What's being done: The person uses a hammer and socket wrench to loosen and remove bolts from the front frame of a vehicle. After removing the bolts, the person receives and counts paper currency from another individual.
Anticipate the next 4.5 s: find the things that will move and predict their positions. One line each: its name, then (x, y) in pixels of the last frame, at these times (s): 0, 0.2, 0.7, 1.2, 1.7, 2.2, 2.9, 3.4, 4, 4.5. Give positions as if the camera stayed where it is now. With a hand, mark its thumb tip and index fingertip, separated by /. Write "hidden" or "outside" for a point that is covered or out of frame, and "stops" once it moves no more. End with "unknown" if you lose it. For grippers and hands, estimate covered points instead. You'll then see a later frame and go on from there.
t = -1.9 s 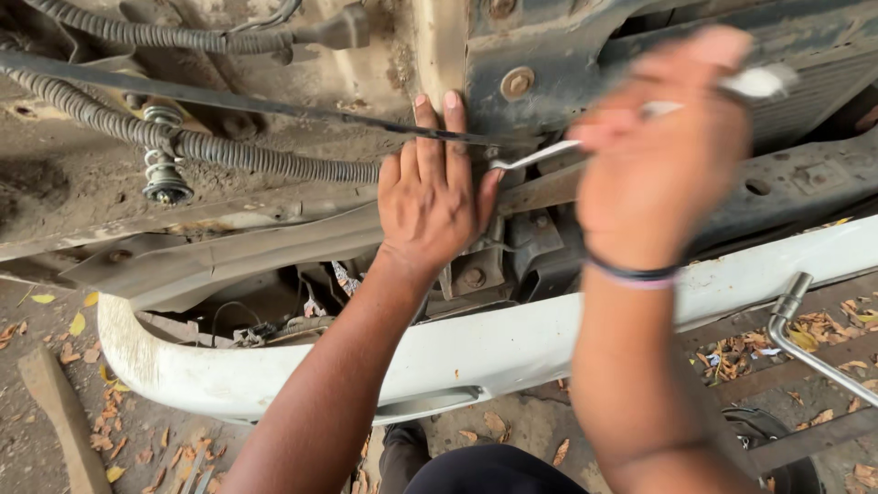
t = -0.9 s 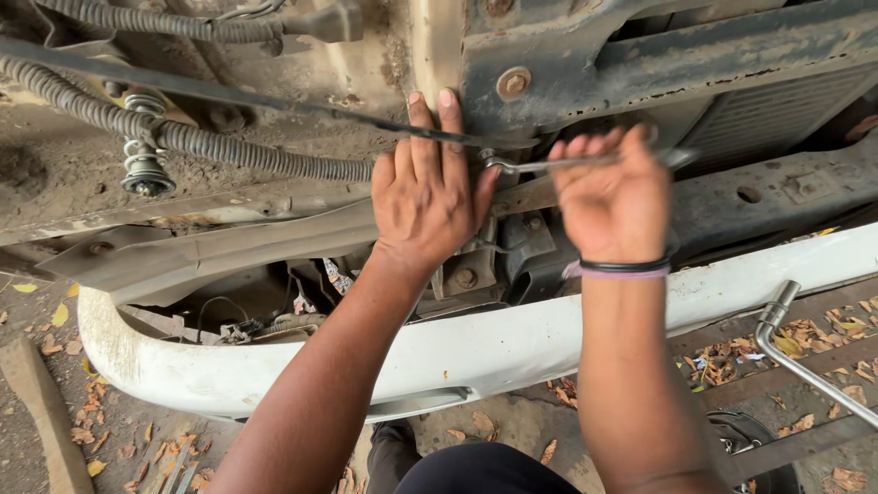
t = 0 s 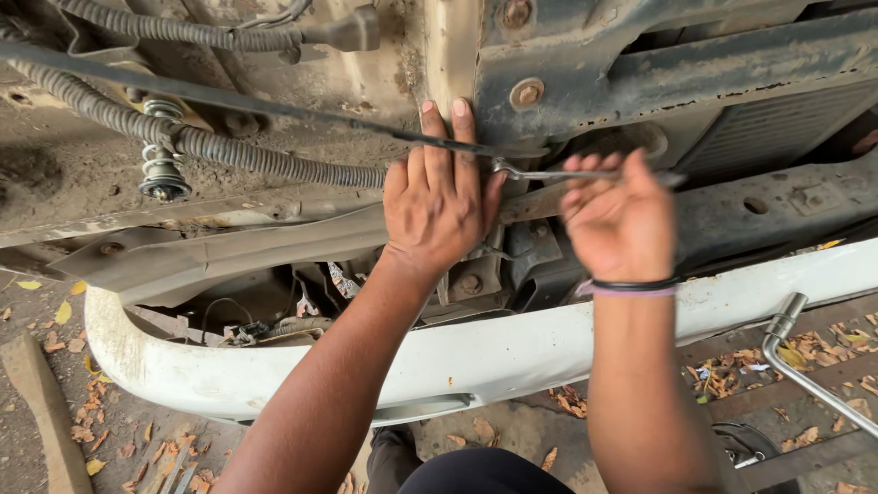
silver ring spanner: (587, 174) (622, 150) (710, 172) (555, 253) (540, 243) (534, 243) stops
left hand: (497, 165)/(455, 102) (493, 165)/(452, 102) (513, 185)/(457, 107) (481, 180)/(498, 146) (499, 166)/(486, 156) (503, 161)/(489, 155) (494, 171)/(489, 155) (491, 167)/(487, 152) (495, 159)/(485, 148) (492, 166)/(488, 148)
right hand: (650, 141)/(619, 158) (641, 123)/(620, 129) (680, 158)/(670, 161) (555, 243)/(556, 239) (543, 246)/(544, 237) stops

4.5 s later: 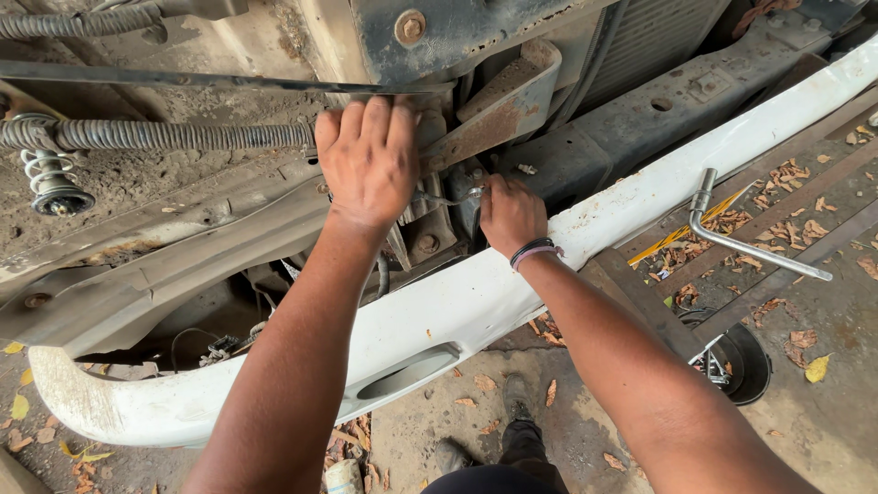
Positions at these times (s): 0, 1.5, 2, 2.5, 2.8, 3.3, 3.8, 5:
silver ring spanner: (477, 191) (479, 189) (476, 190) (477, 189) (475, 190) (474, 191) (475, 193) outside
small dark bolt: hidden hidden hidden hidden hidden (304, 177) (186, 177) (191, 125)
left hand: (412, 117)/(403, 100) (409, 111)/(403, 99) (417, 102)/(397, 112) (429, 114)/(400, 122) (404, 169)/(388, 152) (311, 173)/(295, 161) (195, 179)/(174, 162) (381, 36)/outside
right hand: (488, 189)/(491, 187) (488, 188)/(489, 183) (486, 190)/(489, 186) (487, 188)/(490, 187) (485, 189)/(486, 185) (482, 191)/(484, 188) (481, 195)/(483, 192) outside

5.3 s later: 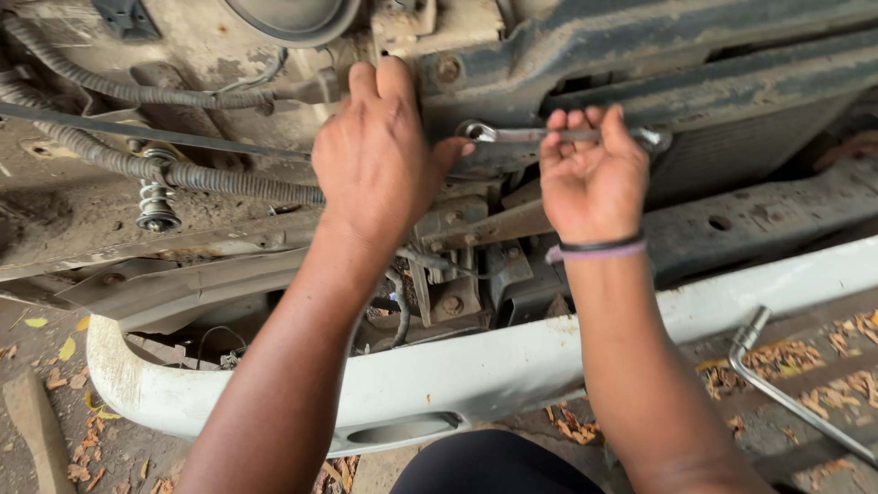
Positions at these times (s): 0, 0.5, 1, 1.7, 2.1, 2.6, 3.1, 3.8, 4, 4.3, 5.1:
silver ring spanner: (565, 136) (599, 91) (540, 124) (468, 196) (522, 188) (580, 63) (348, 94) (583, 106) (577, 115) (563, 124) (344, 137)
left hand: (463, 152)/(397, 92) (463, 155)/(399, 97) (468, 162)/(402, 102) (465, 143)/(394, 102) (460, 145)/(391, 106) (463, 148)/(390, 110) (449, 149)/(390, 124) (471, 151)/(384, 120) (479, 154)/(382, 118) (476, 136)/(384, 120) (465, 154)/(415, 145)
right hand: (624, 106)/(596, 118) (634, 61)/(605, 75) (555, 149)/(534, 170) (474, 191)/(454, 222) (528, 201)/(541, 221) outside (263, 98)/(277, 52) (701, 41)/(656, 53) (685, 71)/(648, 80) (663, 94)/(624, 98) (311, 121)/(322, 119)

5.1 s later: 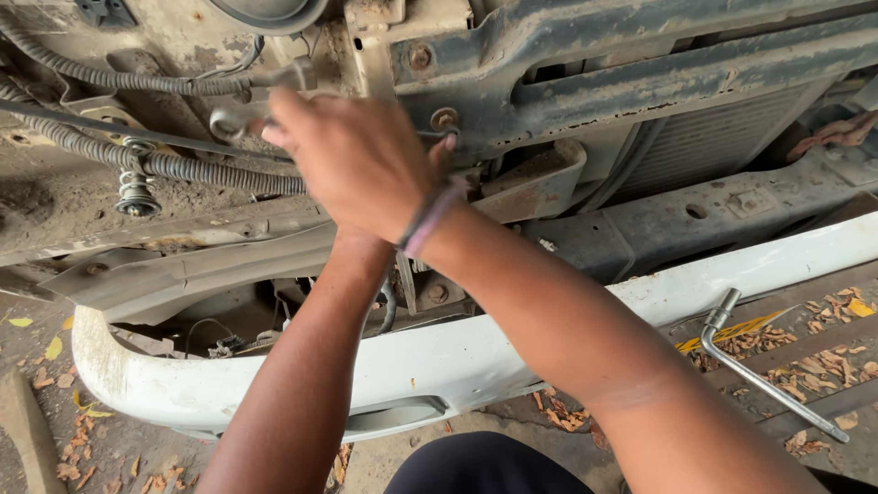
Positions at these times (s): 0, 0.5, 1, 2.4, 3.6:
silver ring spanner: (329, 129) (534, 141) (338, 119) (337, 157) (394, 82)
left hand: (448, 143)/(400, 137) (455, 132)/(374, 119) (465, 150)/(392, 129) (450, 142)/(391, 150) (458, 143)/(373, 117)
right hand: (297, 114)/(307, 112) (600, 122)/(568, 135) (316, 99)/(313, 89) (288, 167)/(321, 176) (403, 113)/(402, 110)

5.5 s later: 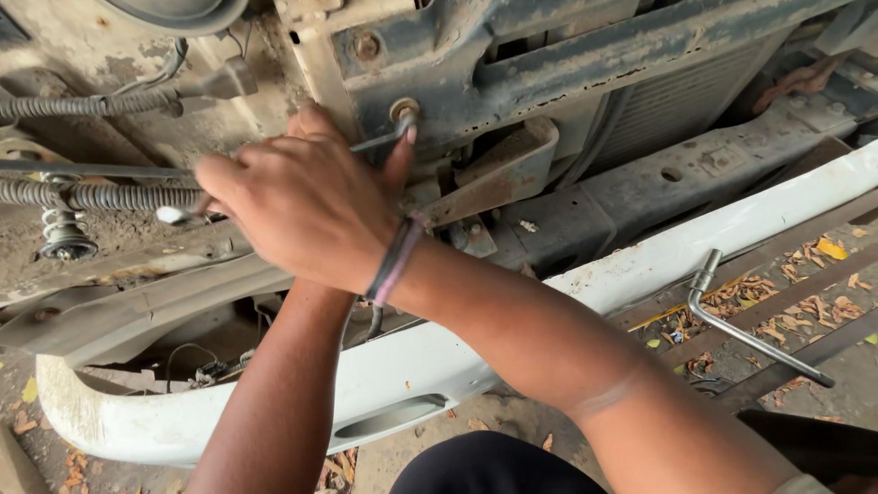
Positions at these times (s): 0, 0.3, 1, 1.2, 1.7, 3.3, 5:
silver ring spanner: (288, 167) (495, 81) (191, 166) (516, 62) (288, 142) (474, 108) (468, 83)
rusty bolt with wide washer: (405, 111) (414, 127) (410, 105) (409, 118) (407, 106) (416, 126) (403, 121)
left hand: (408, 142)/(329, 136) (415, 133)/(333, 131) (411, 135)/(326, 114) (412, 128)/(324, 124) (409, 129)/(343, 133) (409, 137)/(340, 138) (403, 132)/(324, 123)
right hand: (233, 178)/(253, 194) outside/(528, 16) (252, 170)/(271, 185) outside (279, 130)/(311, 134) (521, 45)/(507, 72) (491, 16)/(477, 42)

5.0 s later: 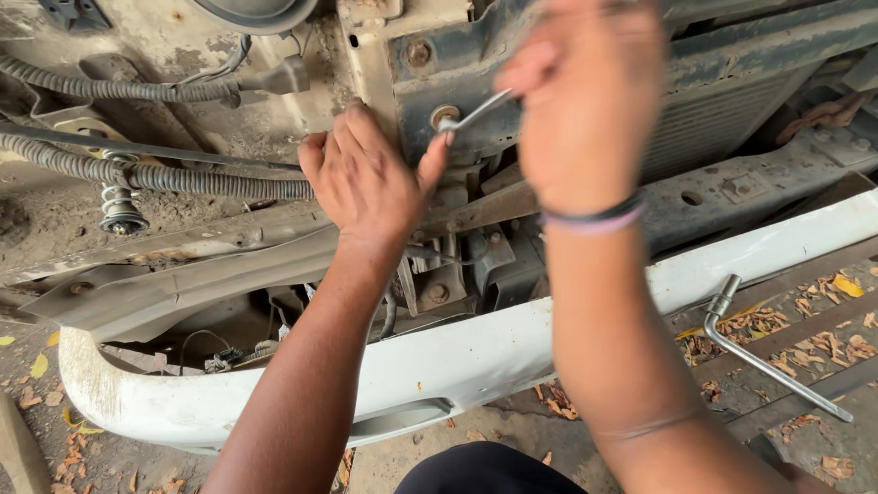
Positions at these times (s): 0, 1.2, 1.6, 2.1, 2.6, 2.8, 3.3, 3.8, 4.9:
silver ring spanner: (521, 85) (561, 101) (373, 149) (574, 74) (578, 81) (449, 42) (504, 93) (550, 96) (482, 308)
left hand: (444, 130)/(368, 116) (451, 129)/(358, 107) (454, 141)/(365, 113) (452, 133)/(360, 108) (449, 131)/(363, 113) (438, 131)/(366, 116) (446, 135)/(363, 123) (442, 127)/(368, 125) (420, 162)/(349, 107)
right hand: (551, 21)/(535, 45) (638, 49)/(605, 69) (290, 144)/(336, 148) (600, 7)/(568, 41) (646, 12)/(602, 51) (395, 57)/(403, 62) (541, 12)/(528, 67) (623, 43)/(596, 62) (464, 292)/(465, 296)

